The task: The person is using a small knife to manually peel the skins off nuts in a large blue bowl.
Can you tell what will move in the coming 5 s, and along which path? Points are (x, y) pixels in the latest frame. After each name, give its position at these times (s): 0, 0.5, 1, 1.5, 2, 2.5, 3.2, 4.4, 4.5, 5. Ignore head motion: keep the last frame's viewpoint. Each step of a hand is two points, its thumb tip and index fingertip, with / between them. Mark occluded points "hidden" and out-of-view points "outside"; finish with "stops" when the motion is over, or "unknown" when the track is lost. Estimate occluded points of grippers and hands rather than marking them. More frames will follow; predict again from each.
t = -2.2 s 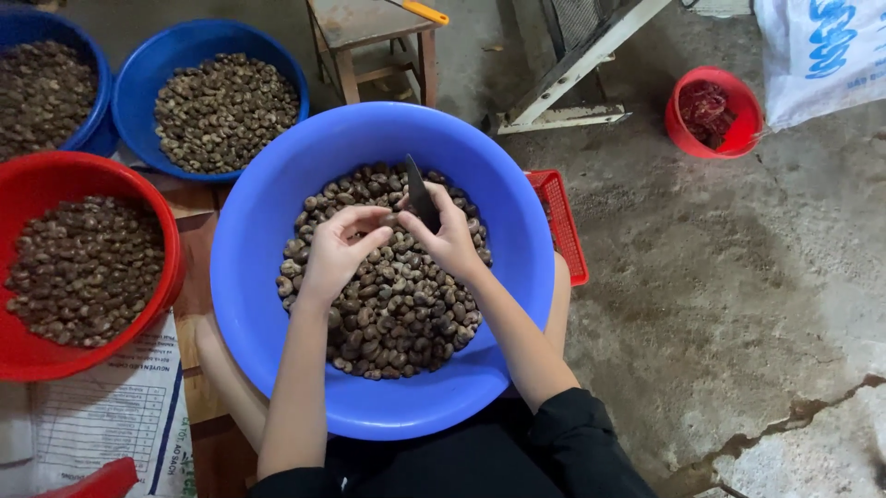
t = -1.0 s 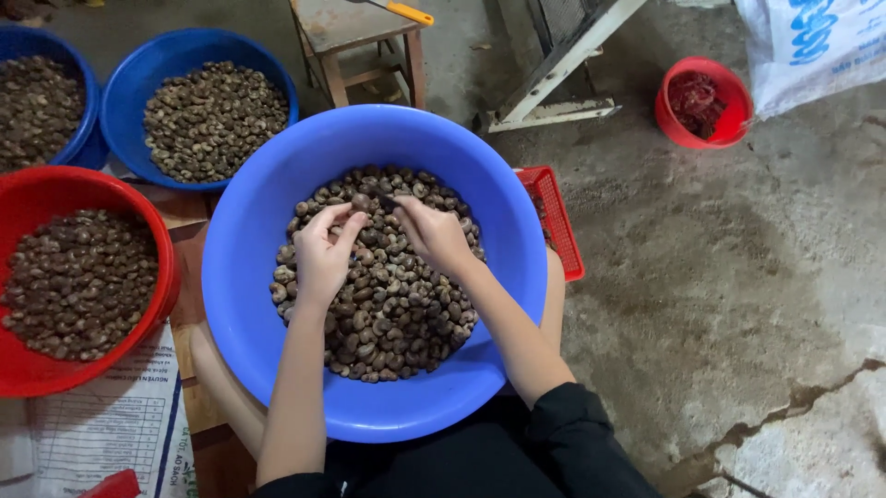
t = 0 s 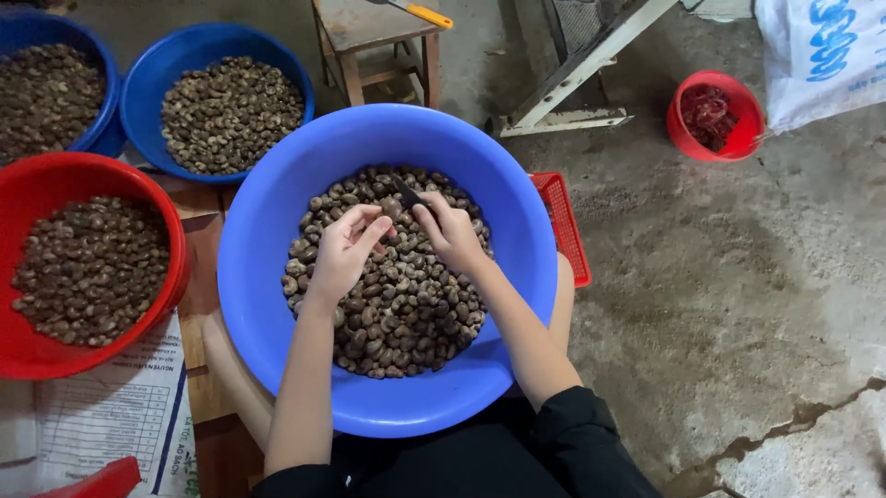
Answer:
small dark-bladed knife: (408, 195) (430, 205) (424, 186) (396, 207) (414, 199) (608, 209) (574, 185) (413, 201) (409, 204) (431, 199)
brown cashew nut: (390, 208) (408, 222) hidden hidden hidden hidden hidden hidden hidden hidden
brown cashew nut: hidden hidden hidden hidden hidden hidden hidden (384, 201) (382, 203) (413, 223)
left hand: (387, 220)/(392, 217) (395, 217)/(431, 238) (371, 210)/(391, 235) (356, 206)/(377, 235) (419, 233)/(412, 236) (393, 265)/(381, 253) (392, 233)/(386, 238) (382, 210)/(380, 200) (380, 212)/(375, 201) (410, 236)/(416, 219)
right hand: (419, 205)/(411, 201) (406, 224)/(422, 180) (434, 203)/(428, 184) (411, 220)/(407, 203) (409, 216)/(410, 199) (582, 206)/(604, 205) (584, 157)/(572, 157) (424, 216)/(420, 203) (423, 219)/(415, 207) (420, 215)/(417, 198)

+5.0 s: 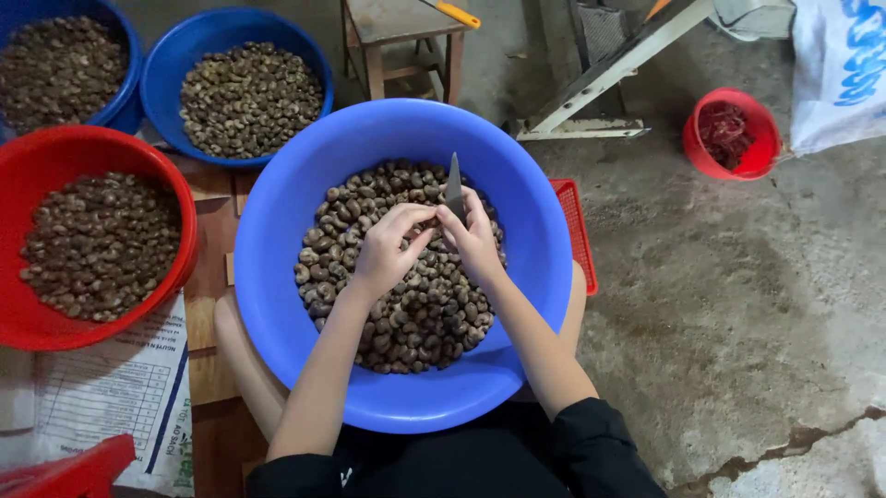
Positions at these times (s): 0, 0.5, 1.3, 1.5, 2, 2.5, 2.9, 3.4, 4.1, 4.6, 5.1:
small dark-bladed knife: (454, 194) (454, 198) (421, 205) (420, 205) (426, 201) (433, 194) (462, 187) (450, 197) (434, 198) (433, 204) (434, 208)
brown cashew nut: (435, 216) (424, 208) (392, 195) (392, 195) (394, 197) (401, 202) (417, 210) (439, 218) (412, 207) stops
left hand: (431, 229)/(438, 212) (427, 219)/(431, 206) (397, 203)/(391, 187) (396, 203)/(390, 189) (396, 205)/(391, 193) (405, 210)/(399, 197) (420, 217)/(415, 205) (438, 225)/(440, 198) (411, 216)/(406, 203) (418, 215)/(410, 208) (411, 212)/(416, 219)
right hand: (442, 208)/(439, 192) (436, 209)/(445, 189) (433, 218)/(430, 203) (432, 219)/(425, 203) (438, 216)/(434, 200) (443, 214)/(442, 200) (450, 198)/(445, 188) (447, 209)/(438, 200) (439, 215)/(442, 214) (442, 213)/(443, 219) (440, 219)/(444, 200)

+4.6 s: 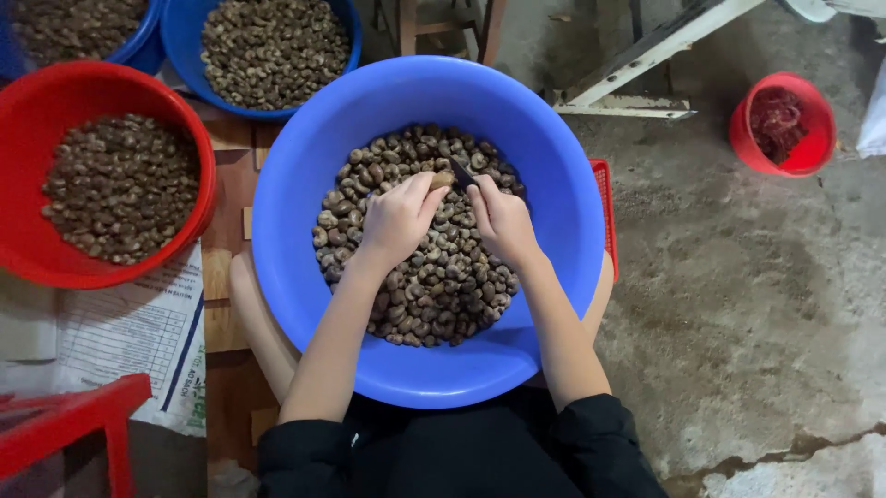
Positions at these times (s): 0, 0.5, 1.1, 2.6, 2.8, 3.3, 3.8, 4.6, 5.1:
small dark-bladed knife: (462, 177) (463, 182) (464, 182) (682, 222) (695, 218) (486, 166) (469, 175) (468, 183) (470, 184)
left hand: (446, 188)/(438, 179) (440, 184)/(444, 193) (437, 185)/(444, 206) (509, 268)/(505, 255) (509, 260)/(511, 257) (436, 187)/(442, 170) (437, 185)/(436, 160) (430, 190)/(415, 182) (433, 191)/(415, 182)
right hand: (471, 188)/(471, 195) (468, 194)/(475, 174) (473, 194)/(473, 177) (681, 224)/(685, 227) (690, 222)/(709, 211) (494, 181)/(499, 153) (482, 192)/(484, 174) (479, 202)/(484, 183) (477, 202)/(486, 184)

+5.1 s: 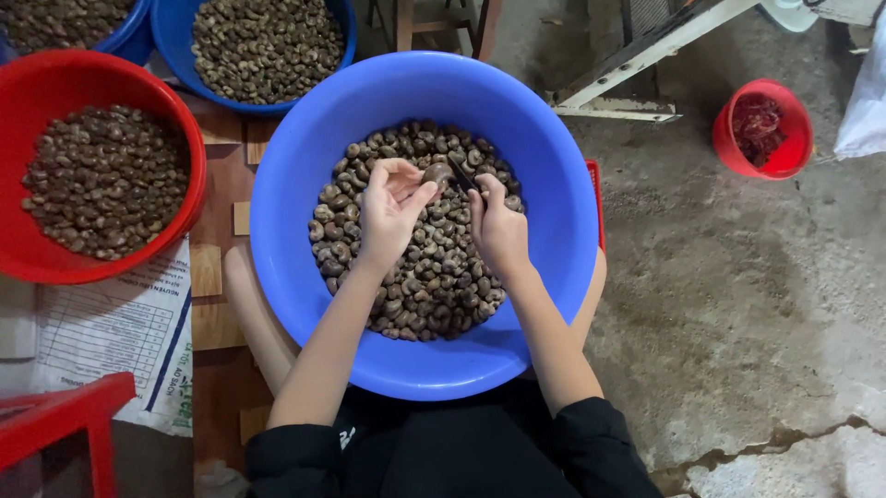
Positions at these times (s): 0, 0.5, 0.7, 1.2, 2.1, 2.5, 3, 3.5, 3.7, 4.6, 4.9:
small dark-bladed knife: (464, 178) (458, 182) (462, 188) (483, 195) (455, 190) (461, 178) (476, 177) (462, 191) stops
brown cashew nut: (436, 174) (434, 175) (444, 179) (460, 201) (436, 184) (440, 183) (443, 185) (435, 182) (435, 182) (442, 190) (442, 191)
left hand: (429, 184)/(411, 175) (433, 181)/(431, 161) (438, 185)/(437, 165) (450, 193)/(461, 183) (442, 193)/(434, 183) (443, 192)/(429, 179) (438, 189)/(436, 192) (429, 187)/(438, 202) (426, 188)/(436, 207) (442, 193)/(443, 197) (440, 190)/(441, 199)
right hand: (471, 196)/(480, 179) (469, 200)/(474, 185) (469, 202)/(473, 189) (458, 205)/(492, 164) (462, 204)/(466, 188) (469, 196)/(474, 180) (476, 192)/(484, 173) (470, 204)/(476, 184) stops

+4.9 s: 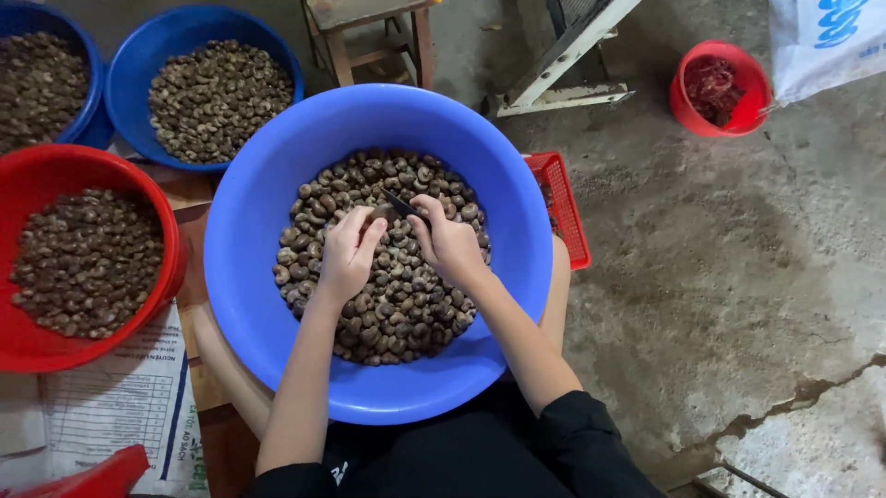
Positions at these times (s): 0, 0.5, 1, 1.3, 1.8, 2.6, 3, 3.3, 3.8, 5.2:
small dark-bladed knife: (403, 206) (408, 200) (408, 204) (424, 204) (416, 198) (622, 213) (538, 149) (464, 165) (442, 168) (417, 186)
brown cashew nut: (383, 214) (386, 212) (380, 215) (400, 220) (406, 232) hidden hidden hidden hidden hidden
left hand: (379, 215)/(386, 223) (383, 215)/(384, 221) (372, 215)/(383, 231) (404, 229)/(403, 232) (415, 238)/(409, 230) (358, 229)/(371, 238) (355, 228)/(320, 210) (345, 190)/(316, 176) (440, 216)/(434, 199) (393, 214)/(402, 204)
right hand: (413, 221)/(416, 203) (416, 215)/(419, 197) (416, 215)/(417, 197) (411, 212)/(424, 189) (406, 220)/(408, 205) (613, 203)/(615, 216) (516, 154)/(521, 148) (453, 176)/(471, 164) (443, 178)/(452, 176) (423, 198)/(430, 189)

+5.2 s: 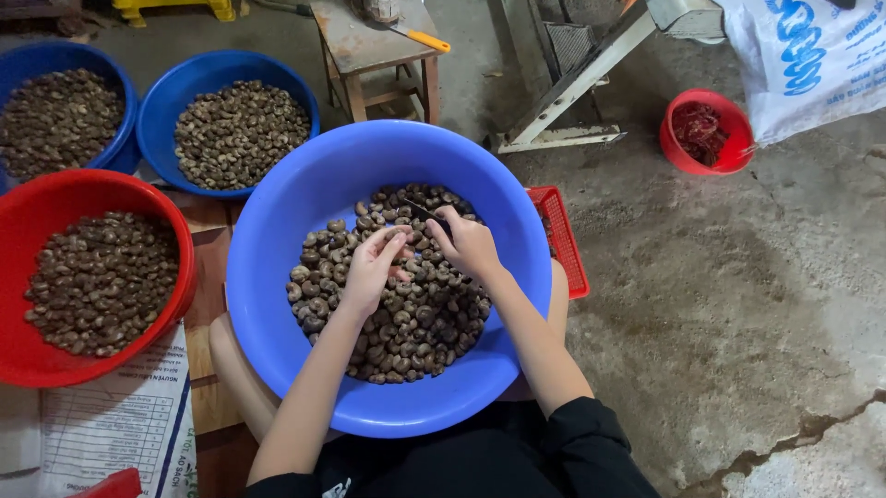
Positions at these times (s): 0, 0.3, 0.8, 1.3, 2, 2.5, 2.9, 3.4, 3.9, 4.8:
small dark-bladed knife: (425, 212) (424, 213) (415, 232) (420, 229) (403, 226) (407, 226) (410, 225) (422, 221) (425, 224) (407, 230)
brown cashew nut: (401, 232) (407, 237) (409, 253) (409, 245) (399, 239) (392, 231) (391, 227) (406, 235) (413, 242) (389, 230)
left hand: (403, 236)/(411, 228) (408, 242)/(412, 233) (424, 263)/(416, 269) (413, 252)/(412, 239) (400, 238)/(398, 228) (393, 234)/(390, 223) (392, 234)/(384, 221) (402, 240)/(403, 228) (407, 243)/(417, 241) (387, 228)/(388, 229)
right hand: (431, 223)/(437, 215) (429, 223)/(434, 217) (412, 241)/(415, 227) (413, 237)/(414, 220) (416, 238)/(416, 220) (419, 238)/(418, 222) (420, 238)/(421, 225) (427, 232)/(429, 219) (420, 237)/(423, 208) (422, 239)/(418, 226)

